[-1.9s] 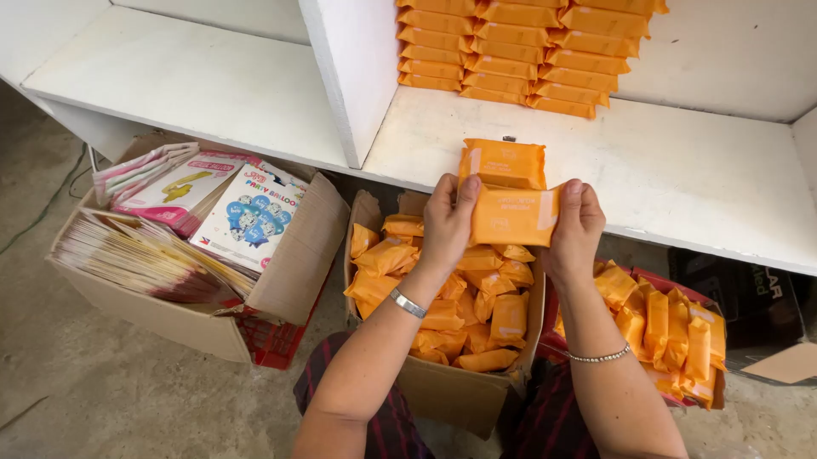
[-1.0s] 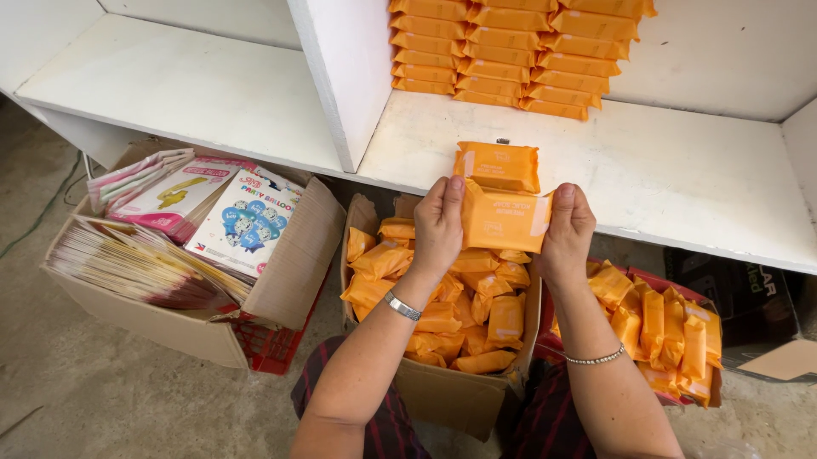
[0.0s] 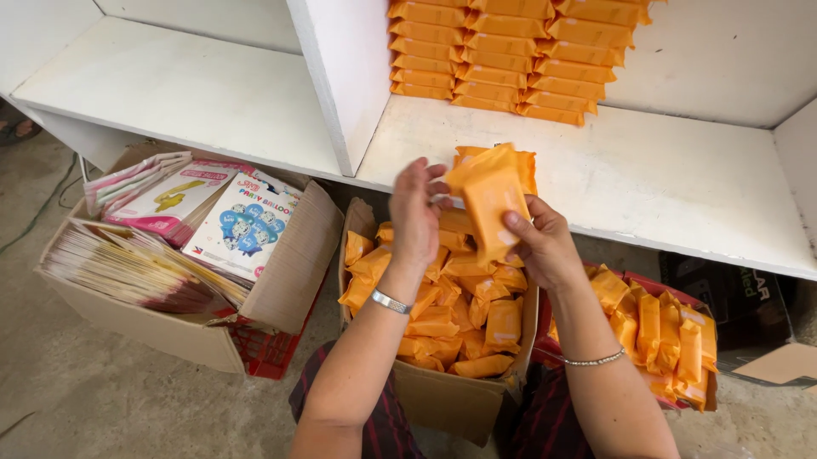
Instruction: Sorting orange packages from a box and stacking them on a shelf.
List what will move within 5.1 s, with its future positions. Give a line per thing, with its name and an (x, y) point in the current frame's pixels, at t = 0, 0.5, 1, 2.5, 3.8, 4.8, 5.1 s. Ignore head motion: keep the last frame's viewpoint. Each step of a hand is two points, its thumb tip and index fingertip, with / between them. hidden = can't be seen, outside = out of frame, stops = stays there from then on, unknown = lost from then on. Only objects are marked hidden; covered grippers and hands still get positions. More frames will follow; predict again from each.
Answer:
orange soap packet: (493, 201) (476, 209) (465, 227) (486, 215) (468, 222) (471, 234) (473, 232)
left hand: (415, 168)/(427, 161) (441, 171)/(462, 173) (448, 176)/(450, 177) (458, 183)/(455, 194) (408, 154)/(429, 170) (468, 193)/(464, 190) (459, 180)/(457, 189)
right hand: (509, 214)/(503, 200) (483, 225)/(482, 205) (477, 242)/(474, 221) (495, 227)/(493, 205) (482, 234)/(478, 214) (479, 244)/(476, 227) (479, 243)/(476, 224)

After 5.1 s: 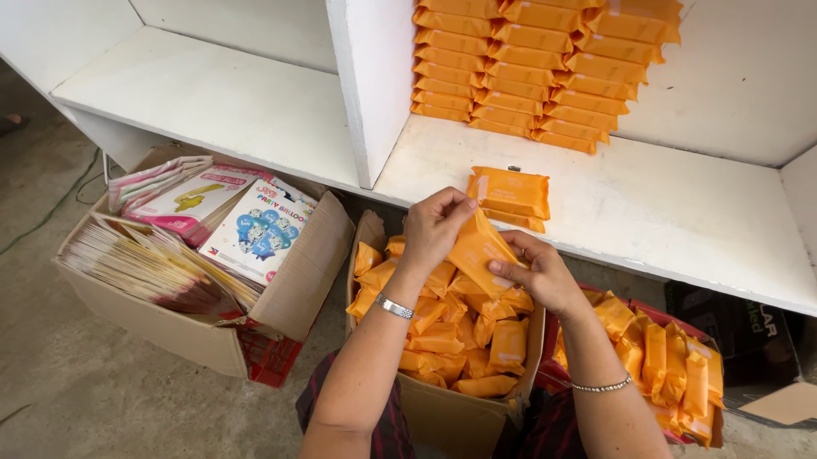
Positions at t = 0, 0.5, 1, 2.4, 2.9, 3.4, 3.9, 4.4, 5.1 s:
orange soap packet: (485, 252) (481, 253) (481, 251) (484, 247) (484, 250) (486, 255) (488, 251) (482, 251) (510, 237)
left hand: (474, 201)/(471, 210) (473, 199)/(471, 210) (468, 198)/(468, 213) (489, 215)/(472, 207) (479, 197)/(465, 217) (484, 200)/(463, 212) (491, 212)/(461, 222) (465, 187)/(472, 215) (505, 218)/(500, 206)
right hand: (490, 264)/(488, 246) (490, 264)/(485, 245) (491, 261)/(487, 243) (493, 260)/(490, 240) (492, 261)/(486, 244) (494, 261)/(488, 239) (493, 259)/(487, 240) (498, 263)/(489, 244) (540, 215)/(529, 206)

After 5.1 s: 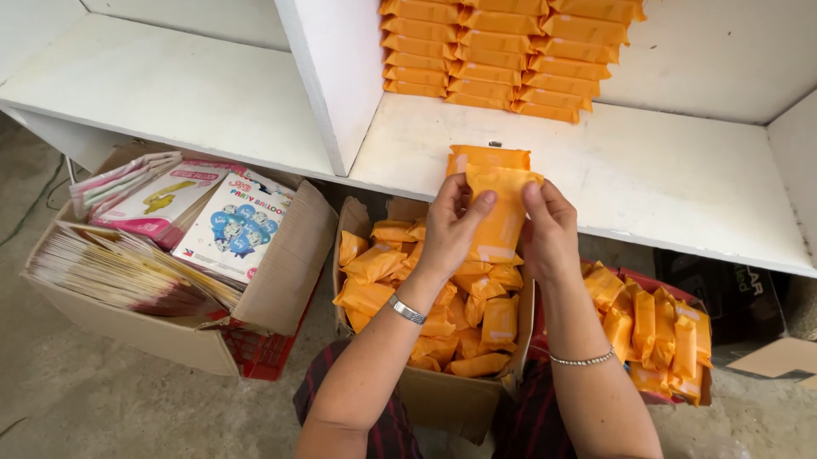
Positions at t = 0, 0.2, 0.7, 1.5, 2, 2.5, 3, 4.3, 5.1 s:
orange soap packet: (498, 213) (499, 221) (498, 219) (499, 219) (498, 217) (524, 195) (497, 200) (501, 208) (500, 183)
left hand: (492, 194)/(486, 181) (499, 195)/(492, 192) (481, 183)/(490, 196) (490, 187)/(495, 195) (492, 186)/(493, 195) (516, 234)/(496, 188) (475, 182)/(463, 167) (456, 170)/(452, 205) (493, 194)/(469, 162)
right hand: (529, 187)/(517, 178) (514, 190)/(512, 188) (537, 182)/(520, 180) (521, 187)/(508, 183) (513, 192)/(507, 183) (583, 178)/(558, 161) (548, 178)/(532, 177) (562, 177)/(536, 186) (564, 192)/(541, 190)

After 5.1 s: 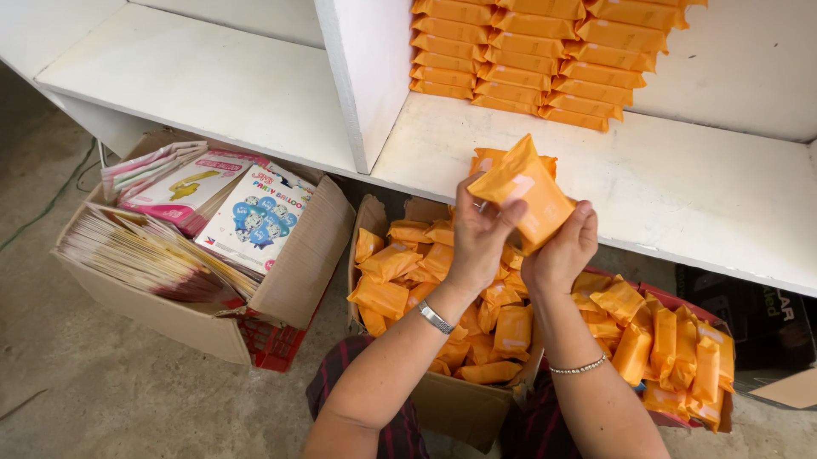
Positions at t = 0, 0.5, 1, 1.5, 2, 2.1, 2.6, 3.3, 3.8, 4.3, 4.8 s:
orange soap packet: (525, 194) (510, 227) (514, 229) (511, 234) (512, 235) (512, 237) (478, 188) (508, 218) (507, 202) (499, 196) (429, 159)
left hand: (518, 205)/(495, 171) (512, 203)/(509, 186) (496, 191)/(498, 218) (505, 199)/(507, 210) (501, 197)/(504, 219) (495, 195)/(494, 225) (436, 168)/(446, 168) (463, 175)/(460, 200) (467, 176)/(473, 190) (475, 186)/(464, 179) (404, 159)/(396, 166)
right hand: (589, 207)/(565, 203) (536, 202)/(529, 194) (548, 200)/(536, 202) (529, 204)/(526, 198) (546, 198)/(527, 196) (548, 197)/(529, 190) (524, 206)/(519, 192) (557, 190)/(545, 205) (560, 194)/(547, 190) (540, 195)/(543, 178) (568, 193)/(563, 178)

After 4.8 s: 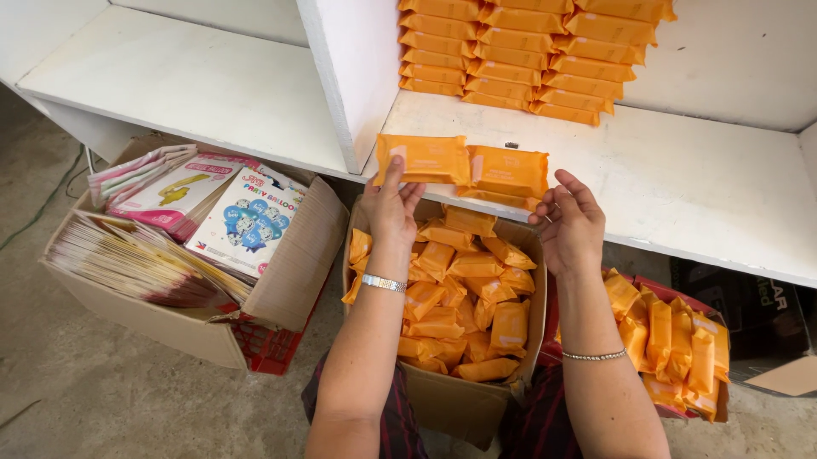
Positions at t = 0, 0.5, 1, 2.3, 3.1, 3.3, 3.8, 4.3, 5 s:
orange soap packet: hidden hidden hidden (537, 29) (550, 35) (547, 38) (541, 44) (548, 86) (601, 123)
left hand: (397, 159)/(390, 166) (401, 161)/(394, 168) (407, 167)/(392, 169) (502, 59)/(511, 45) (533, 5)/outside (530, 4)/outside (530, 10)/outside (527, 24)/outside (535, 80)/(571, 20)
right hand: (562, 190)/(557, 175) (558, 195)/(555, 182) (564, 201)/(562, 191) (581, 77)/(573, 73) (574, 47)/(564, 51) (571, 53)/(562, 55) (561, 67)/(550, 68) (594, 122)/(580, 110) (647, 163)/(629, 152)

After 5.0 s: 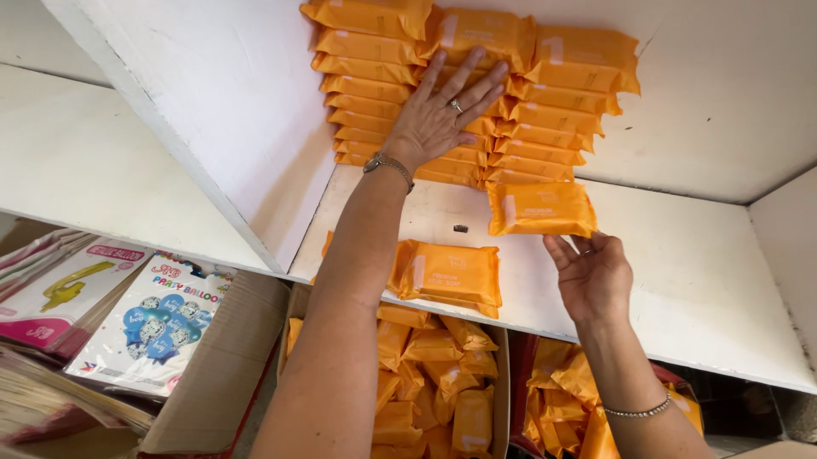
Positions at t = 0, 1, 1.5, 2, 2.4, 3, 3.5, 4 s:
orange soap packet: (451, 272) (451, 272) (451, 272) (450, 278) (479, 266) (567, 276) (570, 277) (578, 311)
orange soap packet: (541, 209) (560, 274) (557, 296) (579, 340) stops
left hand: (477, 140)/(507, 83) (402, 230)/(405, 222) (346, 258)/(350, 251) (404, 271)/(403, 263) (429, 266)/(425, 250) (517, 267)/(515, 261) (518, 266)/(516, 261) (439, 277)/(426, 245)
right hand: (598, 234)/(579, 222) (611, 286)/(600, 287) (611, 311)/(606, 320) (500, 279)/(498, 278) (527, 272)/(525, 265) (609, 286)/(611, 280) (612, 286)/(615, 280) (596, 280)/(603, 264)

